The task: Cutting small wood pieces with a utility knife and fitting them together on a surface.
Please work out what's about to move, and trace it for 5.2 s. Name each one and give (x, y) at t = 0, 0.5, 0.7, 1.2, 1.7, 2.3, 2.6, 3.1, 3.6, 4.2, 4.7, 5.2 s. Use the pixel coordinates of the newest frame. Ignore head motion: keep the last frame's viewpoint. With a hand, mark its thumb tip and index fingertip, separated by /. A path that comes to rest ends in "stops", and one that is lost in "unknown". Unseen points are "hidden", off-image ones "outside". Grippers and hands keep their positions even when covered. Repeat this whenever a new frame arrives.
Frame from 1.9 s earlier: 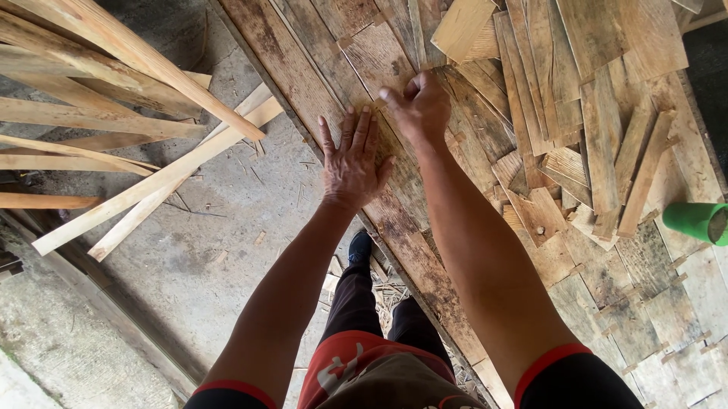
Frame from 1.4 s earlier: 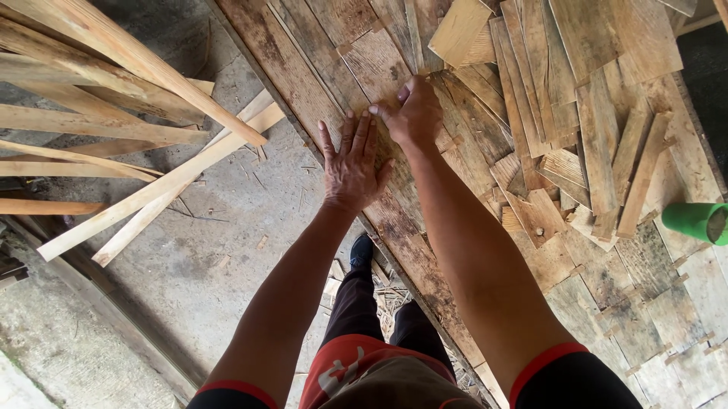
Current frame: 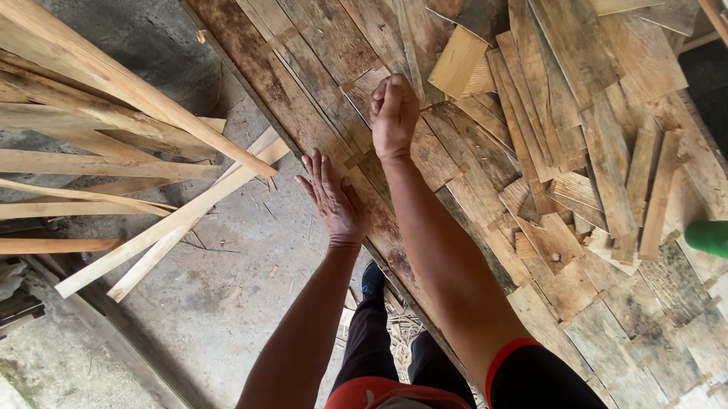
left hand: (341, 177)/(325, 153) (340, 174)/(314, 154) (339, 171)/(308, 156) (339, 183)/(304, 170) (360, 385)/(379, 394) (393, 342)/(383, 337) (419, 318)/(400, 313) (484, 267)/(482, 265) (466, 275)/(470, 271) (463, 276)/(465, 267) (468, 275)/(468, 243) (471, 269)/(461, 226)
right hand: (394, 79)/(380, 98) (399, 79)/(385, 97) (435, 85)/(413, 98) (429, 380)/(422, 383) outside (469, 407)/(465, 402) (502, 350)/(503, 342) (496, 304)/(494, 305) (488, 282)/(496, 283) (493, 325)/(493, 323) outside (524, 367)/(530, 361)

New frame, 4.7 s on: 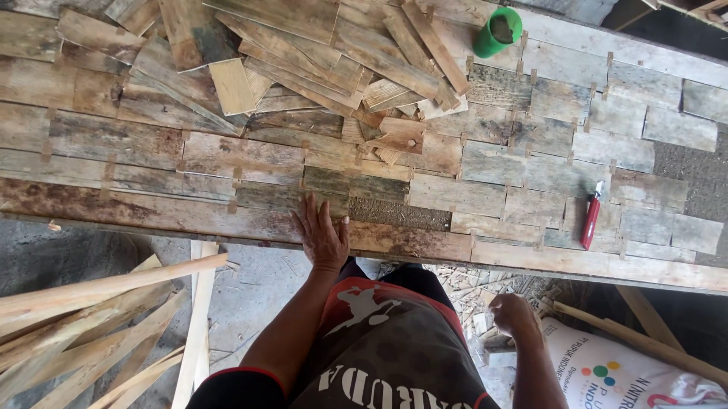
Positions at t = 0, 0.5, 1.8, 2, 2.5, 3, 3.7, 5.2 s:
wide dark olive-brown wood piece: (281, 16) (281, 16) (281, 16) (281, 16) (281, 16) outside (313, 1) outside
left hand: (346, 216)/(325, 200) (348, 211)/(316, 193) (369, 206)/(330, 190) (370, 206)/(332, 192) (372, 208)/(333, 193) (375, 213)/(336, 196) (377, 213)/(339, 198) (376, 202)/(336, 189)
right hand: (492, 311)/(489, 308) (460, 230)/(464, 223) outside outside outside (339, 14)/(324, 3) (340, 69)/(347, 37) outside

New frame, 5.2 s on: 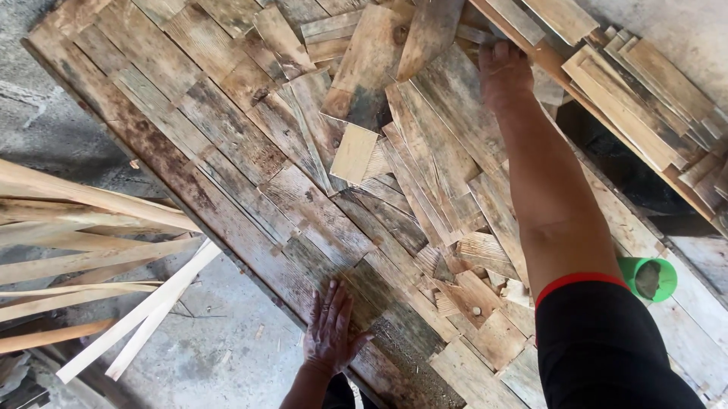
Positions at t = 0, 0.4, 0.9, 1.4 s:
bunch of short tan wood strips: (474, 34) (491, 70) (540, 118) (447, 147)
right hand: (488, 78)/(485, 51) (497, 115)/(509, 93) (557, 131)/(570, 118) (529, 181)/(542, 165)

